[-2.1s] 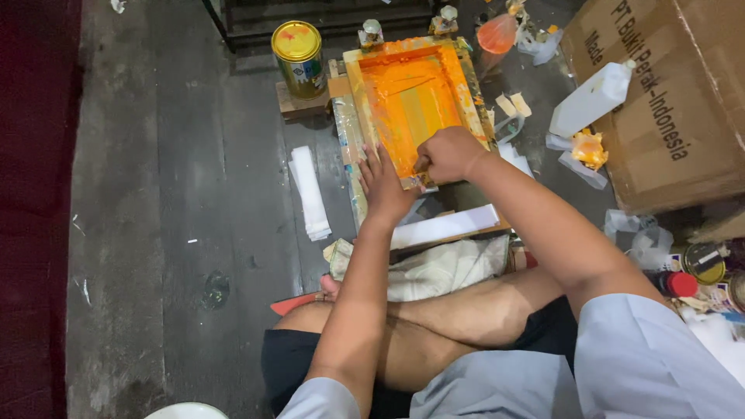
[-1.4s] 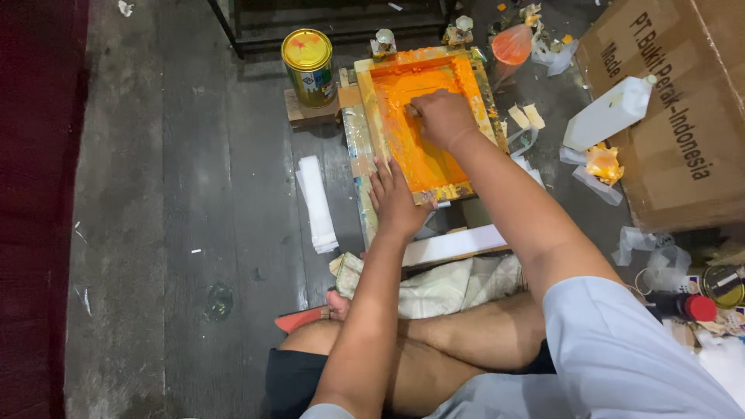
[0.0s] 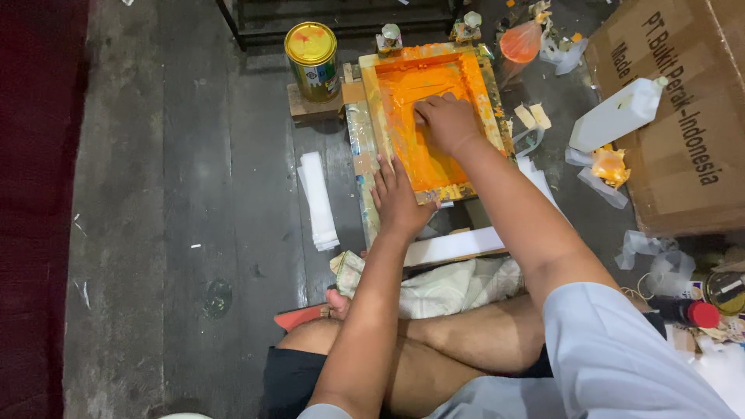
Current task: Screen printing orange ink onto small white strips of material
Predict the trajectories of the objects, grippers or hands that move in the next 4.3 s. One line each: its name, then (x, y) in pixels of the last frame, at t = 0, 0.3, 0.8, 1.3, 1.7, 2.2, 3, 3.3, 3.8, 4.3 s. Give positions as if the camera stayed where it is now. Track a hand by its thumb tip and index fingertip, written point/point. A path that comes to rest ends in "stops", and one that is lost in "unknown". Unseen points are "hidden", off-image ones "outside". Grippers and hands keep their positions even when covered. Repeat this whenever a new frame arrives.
ink-stained wooden squeegee: (438, 113) (442, 134) (455, 169) (437, 117) (449, 164) (450, 150) (445, 158) (458, 165) (440, 115) (447, 152)
left hand: (437, 206)/(392, 157) (438, 207)/(393, 158) (413, 215)/(399, 166) (412, 214)/(406, 197) stops
right hand: (431, 129)/(415, 108) (443, 149)/(422, 131) (449, 169)/(443, 166) (439, 124)/(437, 128) (448, 178)/(434, 168) (449, 157)/(447, 149) (444, 174)/(425, 153) (452, 172)/(450, 166) (436, 121)/(421, 109) (451, 174)/(422, 139)

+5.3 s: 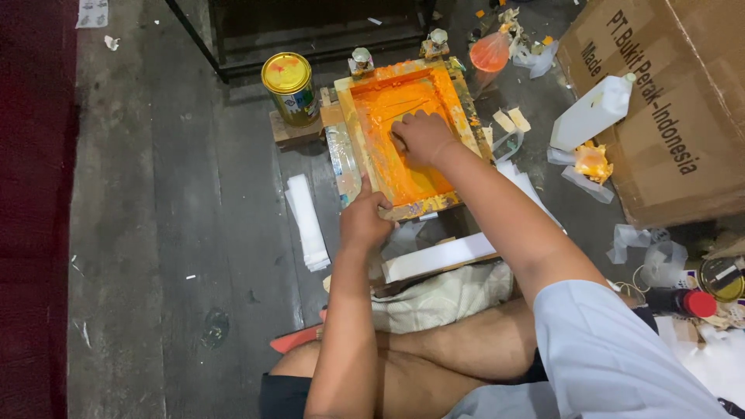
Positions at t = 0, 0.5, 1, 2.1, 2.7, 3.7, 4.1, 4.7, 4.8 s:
wooden screen printing frame with orange ink: (407, 137) (406, 137) (413, 138) (428, 121) (428, 120) (437, 129) (432, 138) (426, 140) (436, 140)
ink-stained wooden squeegee: (414, 137) (442, 192) (490, 175) (525, 149) (528, 144) (535, 170) (520, 184) (509, 186) (524, 188)
translucent white strip: hidden hidden hidden (441, 203) (441, 203) (432, 254) (435, 248) (403, 195) (410, 192)
left hand: (394, 228)/(391, 212) (394, 226)/(390, 209) (402, 231)/(394, 198) (397, 196)/(365, 185) (438, 229)/(433, 201) (377, 255)/(387, 249) (378, 251)/(382, 247) (367, 228)/(360, 223) (373, 224)/(367, 221)
right hand: (408, 152)/(399, 140) (442, 199)/(425, 188) (480, 192)/(460, 170) (488, 183)/(489, 149) (485, 177)/(497, 142) (488, 192)/(494, 156) (477, 202)/(482, 163) (464, 217)/(466, 170) (458, 219)/(463, 169)

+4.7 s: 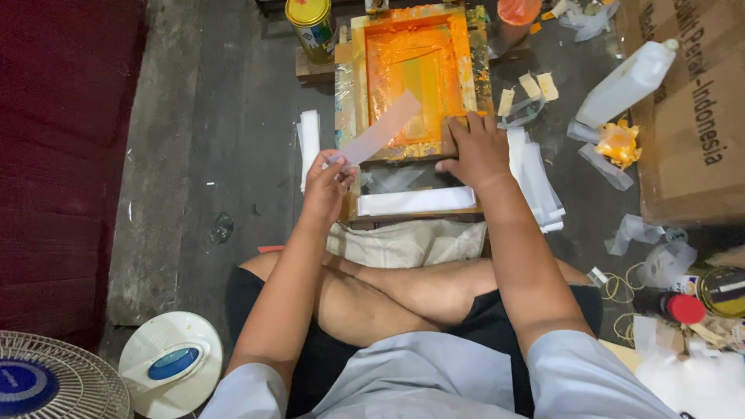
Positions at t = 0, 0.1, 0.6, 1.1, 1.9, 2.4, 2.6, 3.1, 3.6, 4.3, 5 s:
translucent white strip: (378, 133) (385, 131) (403, 128) (410, 122) (419, 134) (419, 136) (416, 133) (414, 132) (418, 131) (421, 132) (425, 129)
left hand: (343, 159)/(339, 154) (349, 157)/(345, 153) (373, 158)/(370, 159) (384, 162)/(380, 162) (388, 169)/(384, 167) (382, 167)/(376, 165) (377, 164)/(370, 160) (366, 164)/(368, 156) (362, 179)/(376, 157) (377, 166)/(379, 156) (383, 169)/(385, 153)
right hand: (439, 167)/(451, 122) (424, 164)/(441, 117) (375, 153)/(383, 156) (403, 133)/(409, 135) (451, 106)/(454, 108) (460, 107)/(463, 101) (462, 112)/(464, 105) (463, 114)/(466, 109) (472, 117)/(475, 109) (460, 108)/(469, 90) (428, 114)/(420, 109)

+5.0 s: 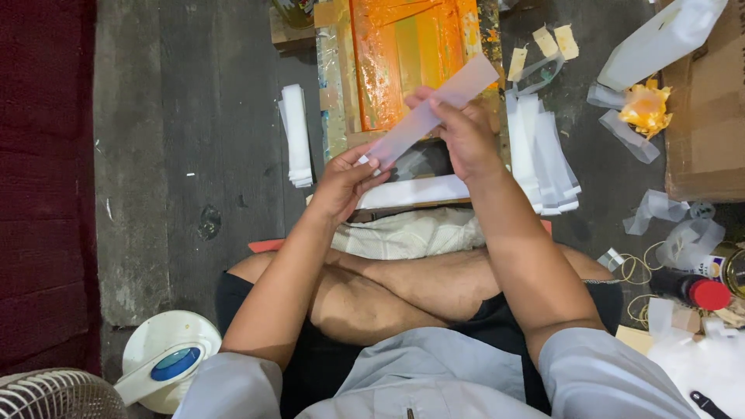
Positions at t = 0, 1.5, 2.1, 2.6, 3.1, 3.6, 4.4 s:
translucent white strip: (426, 114) (417, 144) (421, 141) (341, 150) (264, 160) (242, 84) (281, 124)
left hand: (379, 161)/(380, 140) (412, 197)/(418, 188) (388, 175)/(395, 169) (281, 161)/(278, 149) (202, 167)/(199, 165) (217, 149)/(209, 143) (282, 166)/(290, 167)
right hand: (429, 97)/(419, 89) (414, 110)/(396, 104) (464, 83)/(452, 72) (409, 137)/(404, 127) (322, 146)/(319, 141) (280, 28)/(282, 20) (277, 75)/(265, 83)

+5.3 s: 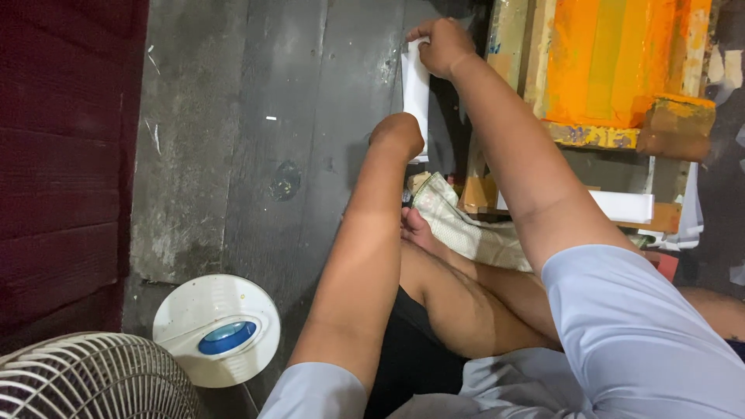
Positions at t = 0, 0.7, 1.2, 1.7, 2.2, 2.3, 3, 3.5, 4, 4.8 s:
translucent white strip: (416, 95) (417, 111) stops
left hand: (408, 144)/(411, 145) (450, 181)/(432, 140) (448, 169)/(428, 141) (443, 176)/(426, 152) (446, 185)/(423, 180) (446, 186)/(423, 186) (444, 190)/(422, 185) (442, 187)/(422, 186) (439, 185)/(417, 182) (431, 170)/(419, 163)
right hand: (427, 43)/(407, 40) (391, 94)/(395, 54) (401, 86)/(407, 52) (401, 88)/(410, 52) (398, 86)/(406, 51) (398, 86)/(406, 50) (396, 84)/(402, 42) (397, 79)/(405, 43) stops

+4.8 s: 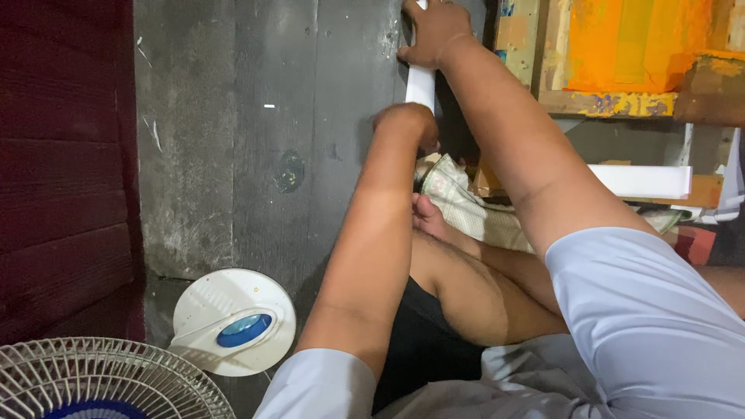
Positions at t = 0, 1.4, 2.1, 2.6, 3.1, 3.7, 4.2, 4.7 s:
translucent white strip: hidden hidden hidden hidden hidden (602, 193) (604, 191) (692, 165)
left hand: (435, 148)/(422, 141) (436, 135)/(428, 119) (435, 139)/(434, 121) (410, 113)/(410, 81) (496, 98)/(486, 32) (562, 220)/(572, 179) (570, 206)/(583, 174) (653, 191)/(679, 123)
right hand: (399, 52)/(408, 7) (406, 55)/(407, 17) (401, 56)/(410, 13) outside (712, 161)/outside (633, 215)/(628, 181) (641, 215)/(642, 171) (719, 193)/(717, 151)

